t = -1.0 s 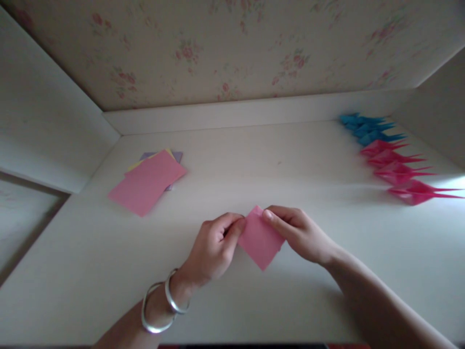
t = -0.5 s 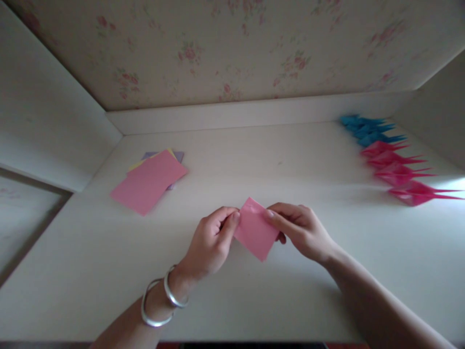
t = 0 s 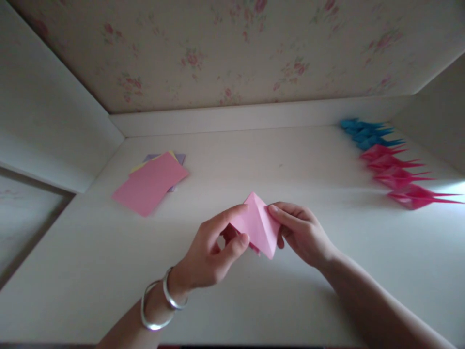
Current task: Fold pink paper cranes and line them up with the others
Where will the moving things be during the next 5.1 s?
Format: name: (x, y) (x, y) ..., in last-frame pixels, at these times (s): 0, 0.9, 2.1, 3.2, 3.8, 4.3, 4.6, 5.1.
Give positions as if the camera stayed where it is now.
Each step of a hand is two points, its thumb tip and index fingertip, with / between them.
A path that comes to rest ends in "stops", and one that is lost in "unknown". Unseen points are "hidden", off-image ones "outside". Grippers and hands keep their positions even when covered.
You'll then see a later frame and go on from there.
left hand: (246, 237)/(249, 209) (241, 233)/(249, 226) (241, 228)/(251, 226) (240, 221)/(248, 221) (243, 232)/(250, 219) (253, 248)/(261, 212) (248, 242)/(258, 219) (245, 238)/(255, 224)
right hand: (269, 207)/(265, 223) (271, 251)/(260, 219) (271, 244)/(258, 218) (268, 261)/(251, 210) (269, 237)/(257, 217) (262, 249)/(256, 217) (260, 249)/(253, 223) (260, 239)/(251, 225)

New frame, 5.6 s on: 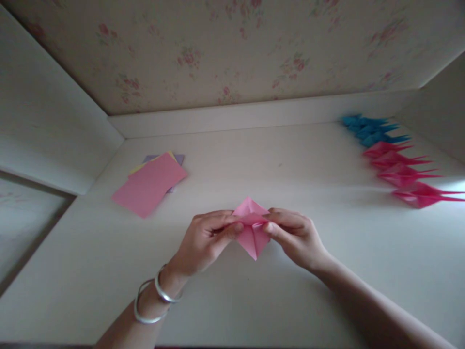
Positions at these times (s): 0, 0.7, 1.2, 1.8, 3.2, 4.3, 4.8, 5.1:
folded pink origami paper: (251, 228) (245, 221) (250, 227) (250, 229) (251, 238) (256, 236) stops
left hand: (244, 227)/(253, 224) (250, 228)/(251, 227) (247, 224)/(249, 234) (244, 222)/(247, 207) (243, 219)/(247, 216) (241, 218)/(244, 219) stops
right hand: (261, 226)/(257, 234) (252, 233)/(247, 228) (256, 219)/(252, 227) (255, 219)/(252, 221) (250, 223)/(248, 228) (256, 214)/(254, 218) (259, 213)/(254, 205) (258, 213)/(254, 207)

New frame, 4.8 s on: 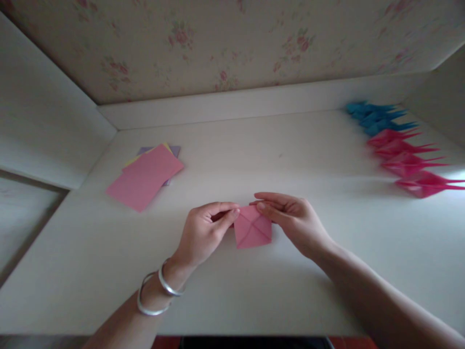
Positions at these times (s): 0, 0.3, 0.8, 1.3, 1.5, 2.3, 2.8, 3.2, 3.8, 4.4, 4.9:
left hand: (239, 211)/(240, 207) (238, 211)/(241, 209) (237, 211)/(238, 208) (237, 211)/(239, 207) (237, 212)/(239, 207) (244, 218)/(243, 207) (248, 225)/(245, 209) (243, 219)/(249, 217) (242, 218)/(244, 213) stops
right hand: (257, 205)/(252, 197) (257, 204)/(252, 198) (253, 208)/(247, 205) (252, 218)/(251, 213) (250, 223)/(246, 213) (254, 222)/(249, 206) (253, 223)/(251, 217) (251, 225)/(248, 222) (249, 232)/(245, 231) (252, 214)/(258, 207) (252, 216)/(254, 204)

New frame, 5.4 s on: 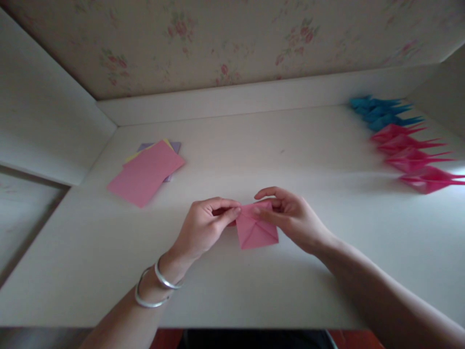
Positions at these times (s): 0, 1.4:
folded pink origami paper: (256, 225) (249, 208)
left hand: (243, 210)/(244, 206) (254, 210)/(253, 209)
right hand: (255, 209)/(256, 201) (261, 198)/(260, 196)

